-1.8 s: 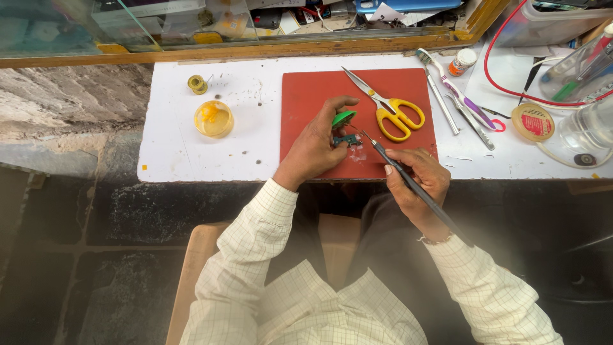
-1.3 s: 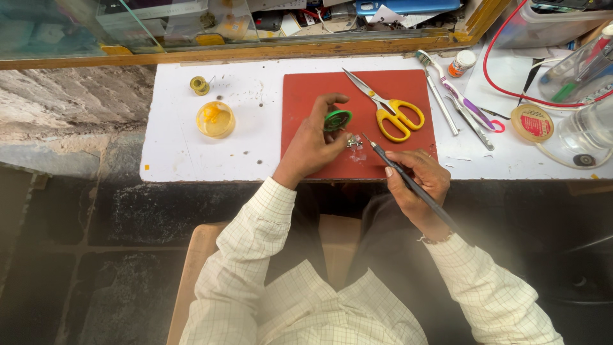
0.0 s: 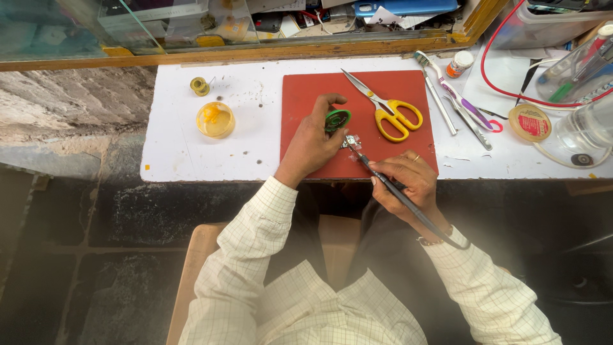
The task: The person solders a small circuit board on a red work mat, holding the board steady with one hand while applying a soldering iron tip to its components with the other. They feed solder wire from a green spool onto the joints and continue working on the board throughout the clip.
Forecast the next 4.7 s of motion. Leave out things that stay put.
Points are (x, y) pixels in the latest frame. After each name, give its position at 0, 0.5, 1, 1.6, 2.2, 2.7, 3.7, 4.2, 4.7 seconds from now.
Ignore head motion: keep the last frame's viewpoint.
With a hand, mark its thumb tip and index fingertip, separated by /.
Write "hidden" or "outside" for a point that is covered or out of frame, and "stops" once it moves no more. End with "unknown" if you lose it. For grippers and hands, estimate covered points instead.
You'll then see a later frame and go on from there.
black soldering iron: (398, 195) (398, 195) (398, 193) (401, 193) (411, 191) (409, 191) stops

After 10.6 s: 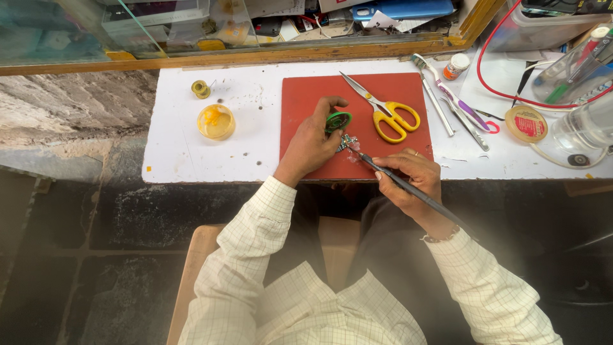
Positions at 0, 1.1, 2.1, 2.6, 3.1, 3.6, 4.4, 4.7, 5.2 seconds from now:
black soldering iron: (410, 188) (415, 180) (418, 180) (414, 169) (416, 156) (414, 146) (414, 113) (403, 94) (392, 82)
green solder spool: (337, 122) (334, 121) (303, 104) (294, 87) stops
small circuit board: (347, 143) (346, 141) (345, 138) (345, 138) (345, 124) (345, 114) (345, 89) (340, 66) (334, 54)
left hand: (338, 132)/(340, 103) (337, 150)/(342, 99) (307, 111)/(298, 96) (343, 145)/(334, 132) (339, 120)/(335, 124) (337, 107)/(332, 114) (352, 80)/(354, 70) (345, 77)/(335, 67) (311, 48)/(312, 33)
right hand: (379, 173)/(378, 158) (388, 165)/(387, 153) (391, 163)/(389, 152) (388, 155)/(389, 145) (392, 141)/(392, 132) (391, 132)/(391, 123) (392, 100)/(390, 91) (384, 85)/(383, 77) (371, 70)/(371, 62)

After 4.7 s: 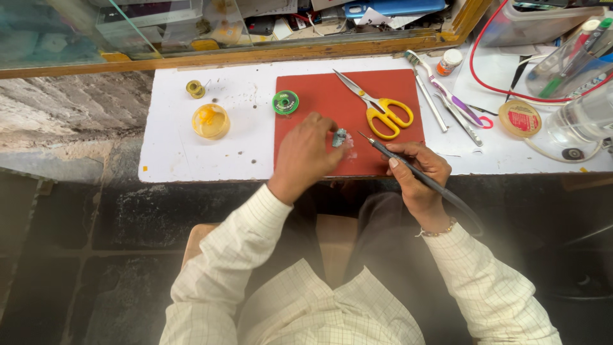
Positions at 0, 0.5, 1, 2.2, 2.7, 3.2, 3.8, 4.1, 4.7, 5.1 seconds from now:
black soldering iron: (419, 175) (404, 159) (384, 119) (298, 100) (292, 92) (291, 92) (288, 93) (282, 89) (281, 87) (279, 84)
green solder spool: (285, 102) (285, 102) (285, 102) (252, 63) (246, 55) (248, 56) (247, 56) (244, 54) (242, 51) (241, 48)
small circuit board: (340, 138) (333, 126) (333, 126) (261, 73) (256, 66) (258, 64) (257, 64) (254, 62) (252, 59) (250, 56)
left hand: (347, 149)/(334, 136) (305, 118)/(306, 102) (259, 69)/(263, 42) (259, 74)/(259, 66) (256, 66)/(254, 59) (258, 64)/(256, 57) (257, 66)/(255, 58) (253, 63)/(252, 56) (252, 59)/(250, 53) (250, 56)/(248, 50)
right hand: (395, 163)/(392, 152) (379, 143)/(378, 132) (361, 106)/(361, 97) (283, 94)/(282, 86) (278, 86)/(276, 77) (278, 86)/(275, 78) (276, 86)/(272, 77) (271, 83)/(267, 74) (270, 82)/(266, 73) (266, 77)/(263, 68)

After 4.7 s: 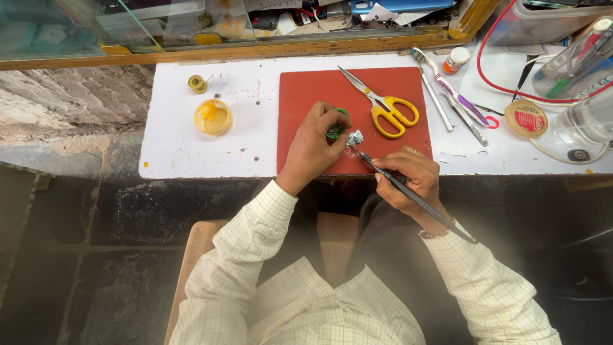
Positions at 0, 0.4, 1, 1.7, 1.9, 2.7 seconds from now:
black soldering iron: (405, 190) (398, 183) (400, 183) (405, 182) (405, 180) (402, 177)
green solder spool: (336, 124) (332, 117) (332, 118) (335, 118) (334, 117) (330, 112)
small circuit board: (354, 139) (349, 132) (349, 132) (352, 133) (352, 132) (347, 127)
left hand: (349, 135)/(347, 125) (343, 128)/(342, 120) (343, 130)/(342, 120) (344, 129)/(344, 120) (343, 129)/(343, 120) (337, 125)/(340, 112)
right hand: (381, 175)/(377, 162) (373, 166)/(370, 153) (376, 168)/(373, 155) (378, 166)/(375, 153) (378, 164)/(375, 151) (375, 161)/(372, 148)

